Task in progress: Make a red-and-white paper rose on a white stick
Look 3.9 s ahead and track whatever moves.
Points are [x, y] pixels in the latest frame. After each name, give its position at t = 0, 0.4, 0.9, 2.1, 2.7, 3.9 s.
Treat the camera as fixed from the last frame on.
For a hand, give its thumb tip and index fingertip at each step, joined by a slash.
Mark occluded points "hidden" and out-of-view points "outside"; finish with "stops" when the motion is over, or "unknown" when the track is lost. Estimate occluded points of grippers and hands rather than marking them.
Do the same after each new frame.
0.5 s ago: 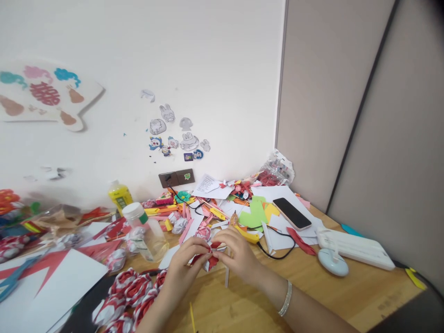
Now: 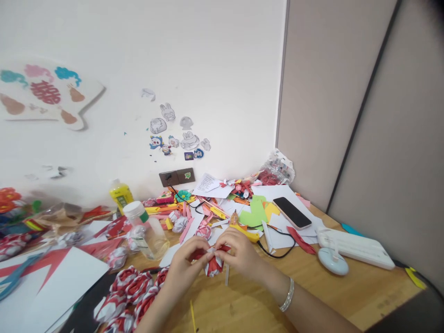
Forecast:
red-and-white paper rose: [213, 263] [219, 277] [220, 273] [216, 266] [214, 249] [209, 247]
left hand: [211, 252]/[210, 254] [221, 260]/[211, 265] [216, 258]/[214, 265] [213, 253]/[217, 252] [214, 252]/[213, 235] [214, 250]/[209, 231]
right hand: [213, 252]/[215, 254] [214, 266]/[219, 259] [219, 259]/[221, 258] [223, 255]/[220, 256] [222, 242]/[223, 250] [222, 240]/[213, 240]

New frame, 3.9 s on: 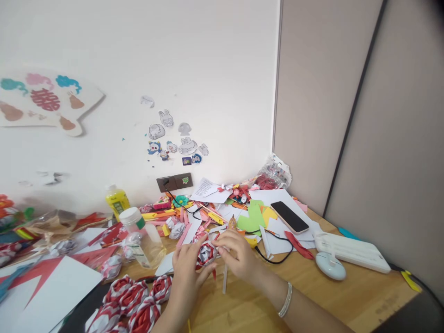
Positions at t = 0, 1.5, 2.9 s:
red-and-white paper rose: [207, 253] [192, 247] [196, 248]
yellow hot glue gun: [241, 235] [227, 239] [224, 246]
left hand: [211, 257]/[207, 237] [200, 249]/[189, 238] [202, 250]/[195, 236]
right hand: [220, 246]/[211, 246] [224, 244]/[229, 248] [219, 249]/[229, 250]

